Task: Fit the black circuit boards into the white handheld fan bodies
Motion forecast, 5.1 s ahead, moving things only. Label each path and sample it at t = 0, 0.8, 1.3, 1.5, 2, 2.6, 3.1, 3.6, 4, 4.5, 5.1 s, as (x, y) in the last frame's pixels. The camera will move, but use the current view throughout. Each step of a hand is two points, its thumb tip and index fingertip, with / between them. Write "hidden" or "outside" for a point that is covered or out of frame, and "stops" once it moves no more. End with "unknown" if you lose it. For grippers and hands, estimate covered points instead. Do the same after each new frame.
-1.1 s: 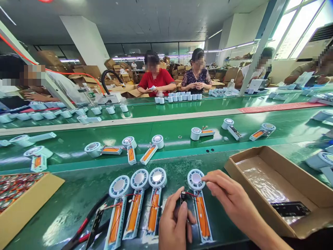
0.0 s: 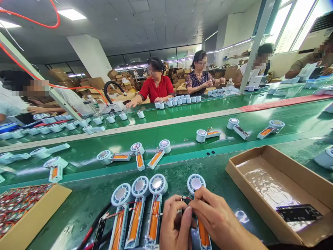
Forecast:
white handheld fan body: (199, 200) (199, 200) (199, 200) (199, 200) (199, 200) (205, 209) (204, 206) (200, 207) (196, 206) (197, 206) (196, 203)
black circuit board: (185, 206) (184, 203) (187, 202) (189, 198) (196, 188) (204, 175) (227, 196) (213, 208) (208, 192) (212, 200) (216, 210)
right hand: (195, 204)/(193, 215) (197, 209)/(191, 213) (196, 201)/(193, 210) (196, 201)/(193, 210) (195, 205)/(190, 209) (207, 183)/(196, 165) (215, 198)/(226, 197) (226, 209)/(208, 200) (220, 198)/(207, 186) (221, 198)/(217, 201) (211, 211)/(207, 199)

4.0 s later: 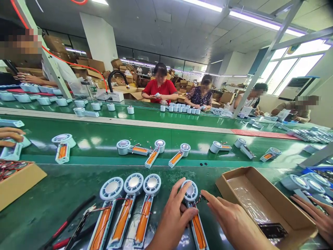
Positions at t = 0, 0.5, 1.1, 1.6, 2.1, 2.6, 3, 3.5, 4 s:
white handheld fan body: (193, 209) (194, 210) (193, 208) (193, 202) (193, 201) (196, 201) stops
black circuit board: (201, 199) (203, 207) (207, 217) (202, 214) (199, 212) (205, 220) (205, 219) (204, 224) (205, 224)
left hand: (192, 207)/(191, 184) (189, 205)/(192, 184) (188, 206)/(187, 180) (186, 201)/(183, 180) (192, 202)/(185, 180) (195, 201)/(187, 179) (197, 202)/(188, 179) (193, 205)/(186, 180) (194, 204)/(185, 180)
right hand: (211, 207)/(201, 193) (212, 207)/(208, 209) (202, 218)/(198, 207) (198, 215)/(196, 204) (199, 217)/(197, 200) (208, 241)/(206, 234) (211, 241)/(212, 237) (200, 217)/(194, 212) (204, 207)/(193, 210)

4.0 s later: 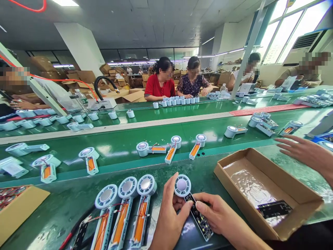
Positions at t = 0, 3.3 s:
white handheld fan body: (188, 198) (178, 197)
black circuit board: (199, 217) (179, 212)
right hand: (195, 202)/(187, 204) (180, 222)/(174, 206)

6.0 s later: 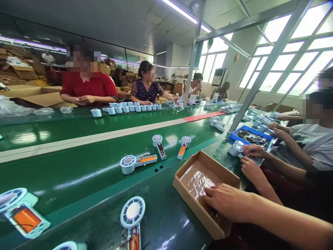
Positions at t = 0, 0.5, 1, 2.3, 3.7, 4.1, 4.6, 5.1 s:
right hand: (216, 204)/(210, 205) (190, 242)/(188, 233) (135, 244)/(127, 234) outside (134, 247)/(126, 248) outside outside outside

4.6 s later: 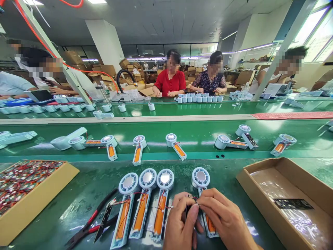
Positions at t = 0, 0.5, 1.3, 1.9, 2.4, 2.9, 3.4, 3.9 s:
left hand: (196, 206)/(199, 212) (195, 204)/(193, 197) (193, 213)/(193, 194) (193, 206)/(188, 191) (190, 210)/(191, 192) (190, 215)/(190, 193) (193, 214)/(194, 193) (194, 205)/(187, 181)
right hand: (204, 204)/(198, 208) (203, 200)/(197, 204) (198, 201)/(197, 214) (210, 207)/(204, 213) (203, 198)/(198, 205) (202, 205)/(199, 213) (203, 206)/(199, 209) (212, 203)/(199, 194)

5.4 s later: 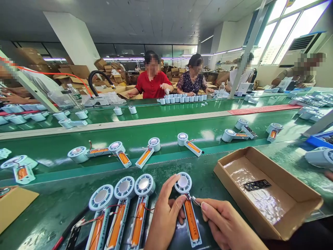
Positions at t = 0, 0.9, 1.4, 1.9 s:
white handheld fan body: (187, 202) (184, 190) (186, 191) (190, 190)
black circuit board: (199, 204) (191, 203) (194, 206) (198, 211)
right hand: (200, 201)/(200, 223) (197, 213)/(193, 196) (201, 215)/(194, 195) (200, 227)/(195, 214)

